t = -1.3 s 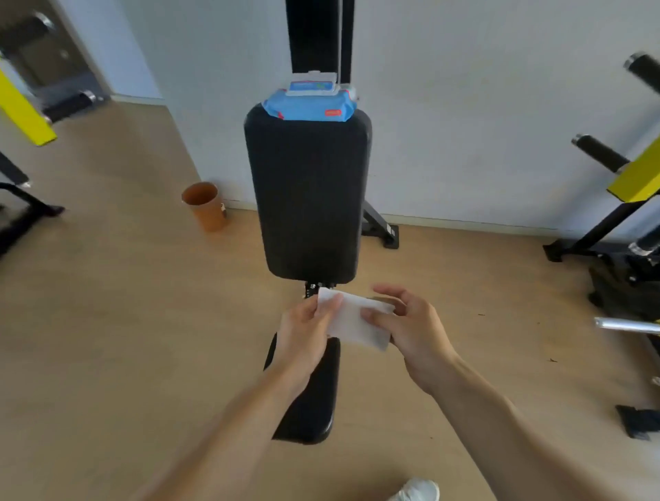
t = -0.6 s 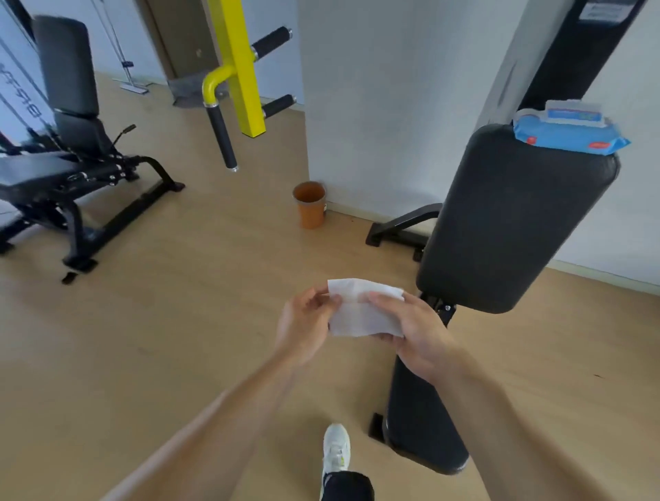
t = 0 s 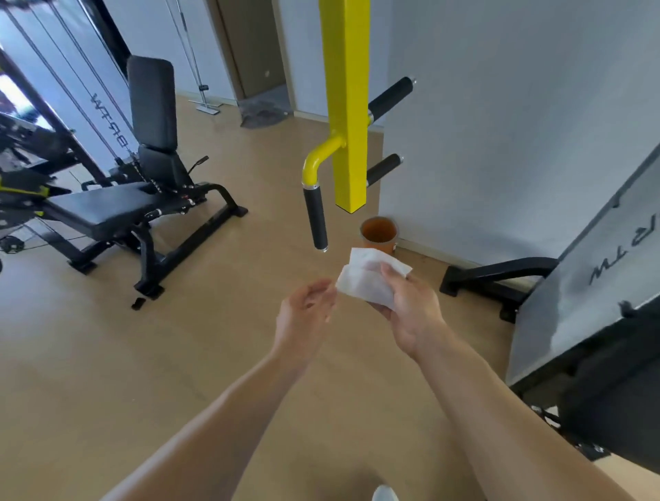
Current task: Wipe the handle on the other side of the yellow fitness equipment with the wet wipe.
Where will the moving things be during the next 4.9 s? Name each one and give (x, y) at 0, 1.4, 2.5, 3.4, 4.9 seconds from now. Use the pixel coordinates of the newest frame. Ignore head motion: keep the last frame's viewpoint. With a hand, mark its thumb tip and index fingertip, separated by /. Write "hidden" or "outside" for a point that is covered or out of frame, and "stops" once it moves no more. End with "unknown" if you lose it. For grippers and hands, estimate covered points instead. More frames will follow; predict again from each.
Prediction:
white wet wipe: (369, 277) (307, 199) (310, 215) (301, 216) (297, 208)
left hand: (333, 285)/(333, 281) (305, 175)/(331, 155) (311, 182)/(329, 178) (312, 184)/(326, 178) (309, 181)/(323, 177)
right hand: (385, 264)/(384, 266) (306, 192)/(313, 191) (312, 209)/(309, 202) (297, 202)/(332, 193) (308, 203)/(313, 187)

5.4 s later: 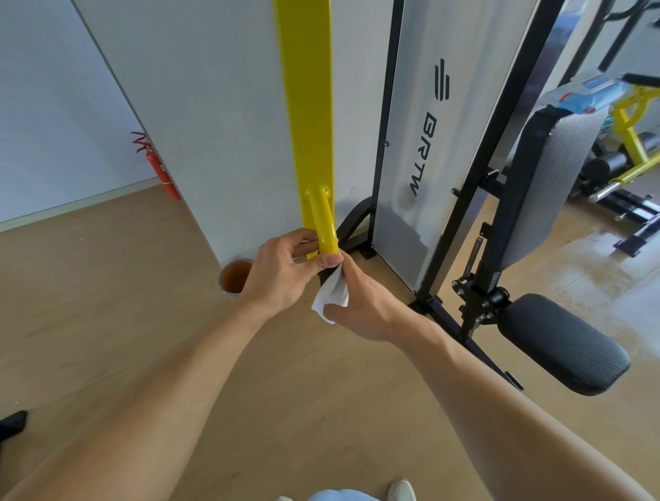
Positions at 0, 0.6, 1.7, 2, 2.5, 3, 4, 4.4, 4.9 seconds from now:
right hand: (327, 308)/(327, 246) (309, 279)/(327, 267) (317, 275)/(323, 271) (322, 273)/(327, 269) (318, 281)/(328, 282) (322, 289)/(334, 294) (326, 276)/(337, 278) (328, 270)/(337, 262) (326, 276)/(336, 270)

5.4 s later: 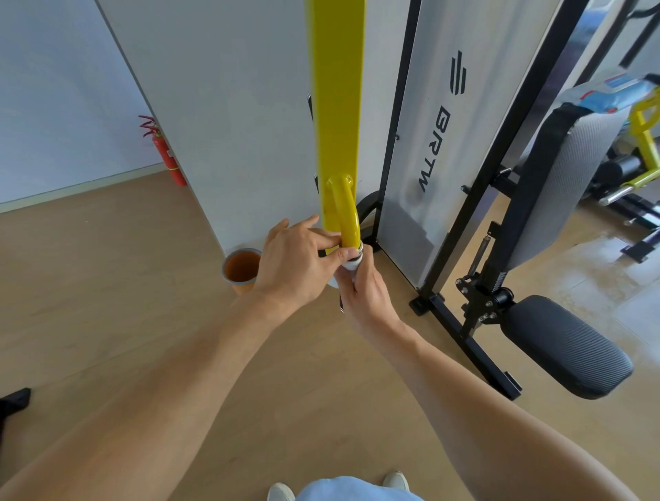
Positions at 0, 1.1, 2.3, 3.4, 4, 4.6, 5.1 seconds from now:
white wet wipe: (345, 269) (335, 305) (342, 268) (340, 278) (335, 302) (275, 240) (258, 175)
left hand: (356, 247)/(345, 238) (350, 248)/(338, 240) (351, 248)/(342, 240) (352, 248)/(343, 241) (352, 248)/(343, 240) (272, 226)/(273, 208) (244, 165)/(251, 167)
right hand: (335, 265)/(343, 260) (329, 297)/(339, 290) (334, 265)/(342, 261) (336, 278)/(341, 270) (336, 301)/(341, 296) (280, 241)/(274, 244) (257, 160)/(253, 163)

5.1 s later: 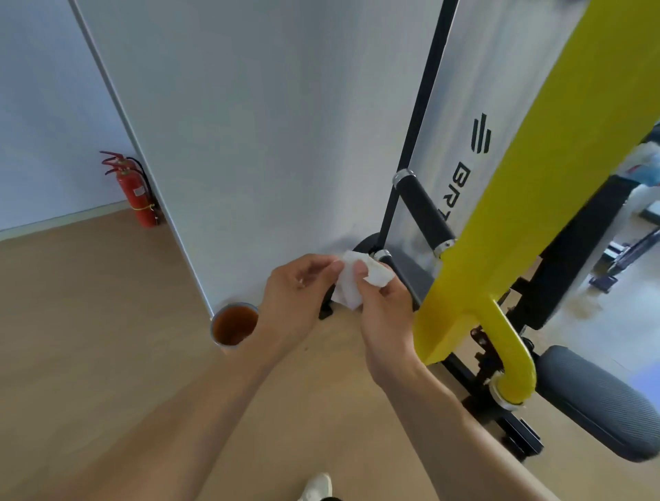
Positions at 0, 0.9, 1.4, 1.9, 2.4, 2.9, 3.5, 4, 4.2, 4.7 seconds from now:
white wet wipe: (358, 278) (362, 205) (415, 182) (405, 207) (411, 197) (415, 198) (421, 207) (408, 186) (423, 216) (428, 228)
left hand: (337, 265)/(343, 265) (346, 199)/(349, 196) (396, 172)/(405, 165) (405, 174)/(418, 175) (403, 173)/(415, 169) (401, 168)/(413, 165) (403, 168)/(415, 164) (399, 167)/(411, 160) (402, 169)/(415, 163) (405, 173)/(416, 168)
right hand: (358, 260)/(350, 263) (360, 201)/(359, 207) (424, 187)/(435, 173) (412, 200)/(428, 185) (414, 212)/(425, 204) (417, 208)/(437, 207) (417, 219)/(450, 190) (392, 185)/(412, 184) (421, 210)/(445, 219) (438, 228)/(456, 230)

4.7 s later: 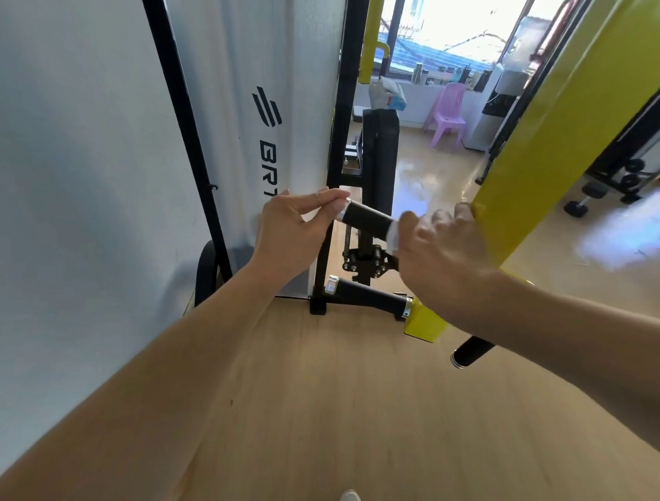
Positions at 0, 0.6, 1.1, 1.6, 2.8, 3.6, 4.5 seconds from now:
white wet wipe: (393, 237) (368, 241) (337, 285) (373, 292) hidden (342, 298) hidden
left hand: (341, 199)/(346, 188) (340, 202)/(344, 191) (328, 272)/(320, 261) (329, 270)/(332, 268) (335, 277)/(333, 275) (333, 287)/(333, 284) (336, 289)/(335, 287)
right hand: (410, 233)/(415, 225) (395, 242)/(372, 221) (341, 299)/(341, 270) (384, 294)/(388, 284) (394, 305)/(402, 296) (342, 307)/(347, 295) (378, 311)/(387, 304)

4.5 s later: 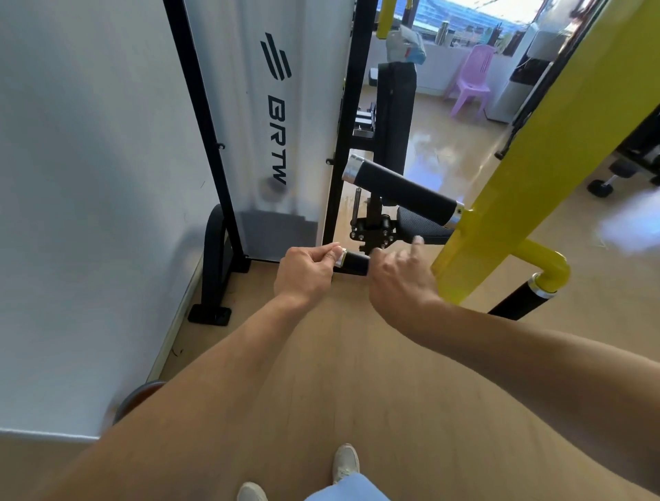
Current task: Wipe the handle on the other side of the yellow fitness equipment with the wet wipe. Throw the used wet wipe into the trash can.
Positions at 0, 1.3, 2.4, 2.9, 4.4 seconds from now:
white wet wipe: hidden hidden (500, 261) (492, 266) (282, 356)
left hand: (338, 244)/(337, 243) (496, 278)/(514, 236) (481, 269)/(535, 211) (483, 270)/(531, 208) (264, 347)/(256, 345)
right hand: (379, 267)/(389, 262) (514, 293)/(489, 288) (497, 258)/(510, 242) (490, 261)/(485, 260) (279, 361)/(279, 359)

